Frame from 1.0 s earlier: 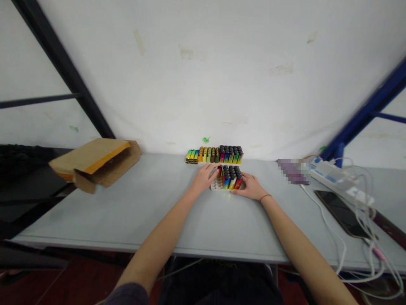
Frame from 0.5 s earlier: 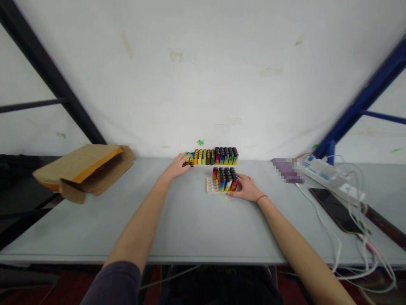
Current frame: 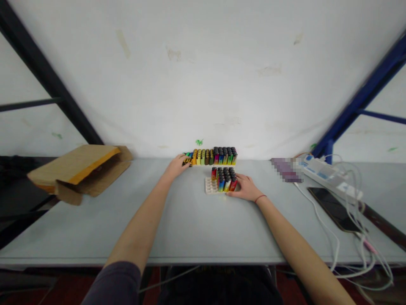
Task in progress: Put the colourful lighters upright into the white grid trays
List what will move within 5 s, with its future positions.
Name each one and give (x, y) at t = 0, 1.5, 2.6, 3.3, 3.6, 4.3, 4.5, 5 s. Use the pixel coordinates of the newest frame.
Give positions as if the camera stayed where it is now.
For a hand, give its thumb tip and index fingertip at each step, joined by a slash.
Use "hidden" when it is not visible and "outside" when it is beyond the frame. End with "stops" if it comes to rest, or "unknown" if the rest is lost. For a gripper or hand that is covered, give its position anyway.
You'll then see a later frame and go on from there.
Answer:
red and yellow lighter: hidden (169, 159) hidden hidden (178, 173) (186, 173) (189, 172) (188, 171)
green and yellow lighter: hidden (174, 159) (166, 171) (179, 176) (184, 178) stops
green and yellow lighter: hidden (178, 159) (171, 175) (187, 174) (190, 177) stops
blue and yellow lighter: hidden (183, 160) (175, 175) (194, 174) stops
left hand: (189, 163)/(191, 159) (187, 167)/(184, 158) (177, 179)/(176, 169) (193, 180)/(193, 170) (181, 170)/(178, 174) (191, 162)/(189, 164) (192, 161)/(193, 164) (189, 160)/(191, 169)

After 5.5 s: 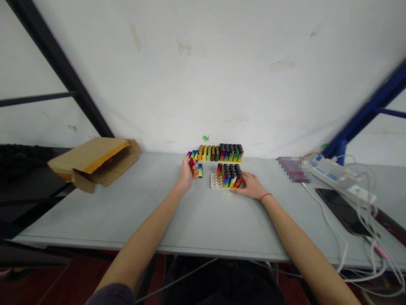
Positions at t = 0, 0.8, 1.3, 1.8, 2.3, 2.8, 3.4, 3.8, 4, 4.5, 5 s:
red and yellow lighter: (192, 164) (201, 161) (219, 171) stops
green and yellow lighter: (190, 172) (190, 172) (190, 172) (188, 170) (187, 168) (192, 168) (197, 168) (197, 168) (196, 167) (200, 167) (202, 168)
left hand: (191, 155)/(193, 163) (204, 159)/(204, 161) (218, 172)/(220, 167) (200, 164)/(202, 160) (187, 170)/(188, 167) unknown

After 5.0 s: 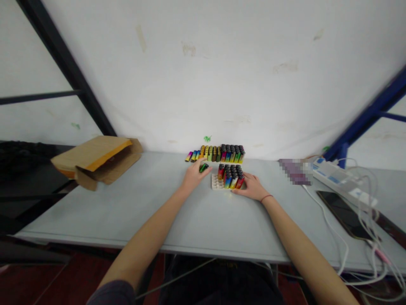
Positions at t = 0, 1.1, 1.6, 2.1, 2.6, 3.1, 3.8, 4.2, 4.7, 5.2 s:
green and yellow lighter: (203, 169) (221, 176) stops
left hand: (209, 168)/(206, 162) (220, 174)/(222, 172) (197, 166)/(192, 168) (194, 168)/(193, 169) unknown

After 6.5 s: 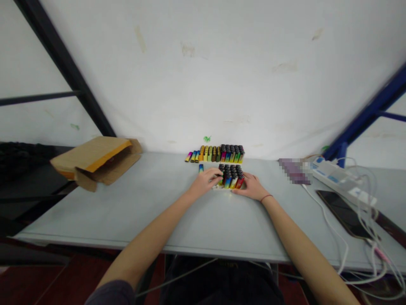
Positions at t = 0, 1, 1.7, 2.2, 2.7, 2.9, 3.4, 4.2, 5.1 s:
blue and yellow lighter: (201, 169) (202, 170) (201, 166) (201, 169) (198, 170) (197, 169) (198, 169) (214, 172) (220, 176)
left hand: (221, 178)/(223, 176) (201, 175)/(200, 171) (202, 166)/(203, 163) (201, 158)/(204, 166) (195, 164)/(199, 171) (195, 162)/(199, 171) (198, 161)/(200, 172) (215, 169)/(215, 167) (222, 176)/(221, 172)

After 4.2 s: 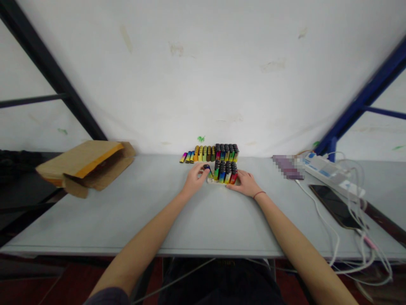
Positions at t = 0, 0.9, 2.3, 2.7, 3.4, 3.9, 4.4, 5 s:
white grid tray with lighters: (222, 178) (222, 178) (222, 178) (222, 178) (222, 178) (222, 178) (223, 178) (232, 176)
purple and yellow lighter: (183, 158) (183, 158) (177, 156) (175, 160) (179, 168) (176, 158) (196, 169) (198, 172)
blue and yellow lighter: hidden hidden hidden (180, 158) (181, 170) stops
blue and yellow lighter: (188, 157) (188, 157) hidden (184, 158) (186, 171) stops
blue and yellow lighter: (192, 156) (192, 156) (188, 158) (188, 160) (191, 171) stops
red and yellow lighter: hidden hidden (192, 158) (191, 161) (195, 171) stops
left hand: (209, 170)/(209, 167) (217, 176)/(216, 172) (191, 164)/(191, 158) (190, 168)/(193, 161) (184, 167)/(183, 163) (177, 160)/(180, 158) (202, 167)/(199, 172) (200, 171)/(198, 173)
right hand: (226, 186)/(229, 173) (226, 186)/(229, 173) (226, 186)/(230, 173) (226, 186)/(230, 173) (226, 186)/(230, 174) (226, 186)/(229, 173) (227, 186)/(230, 174) (235, 183)/(238, 174)

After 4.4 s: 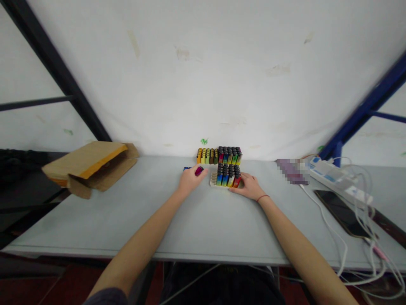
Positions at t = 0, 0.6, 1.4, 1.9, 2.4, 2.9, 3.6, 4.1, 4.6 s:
white grid tray with lighters: (225, 180) (234, 179) stops
purple and yellow lighter: (199, 171) (200, 174) (201, 173) (209, 170) (220, 169) stops
red and yellow lighter: (198, 173) (198, 173) (198, 173) (198, 173) (198, 173) (201, 172) (206, 171) (207, 170) (201, 169)
left hand: (205, 170)/(201, 174) (203, 174)/(200, 176) (207, 174)/(201, 173) (213, 172)/(213, 172) (221, 168)/(224, 164) (217, 167)/(220, 164) (205, 173)/(205, 172) (209, 163)/(209, 169) (199, 161)/(202, 171)
right hand: (229, 189)/(232, 177) (238, 187)/(241, 177) stops

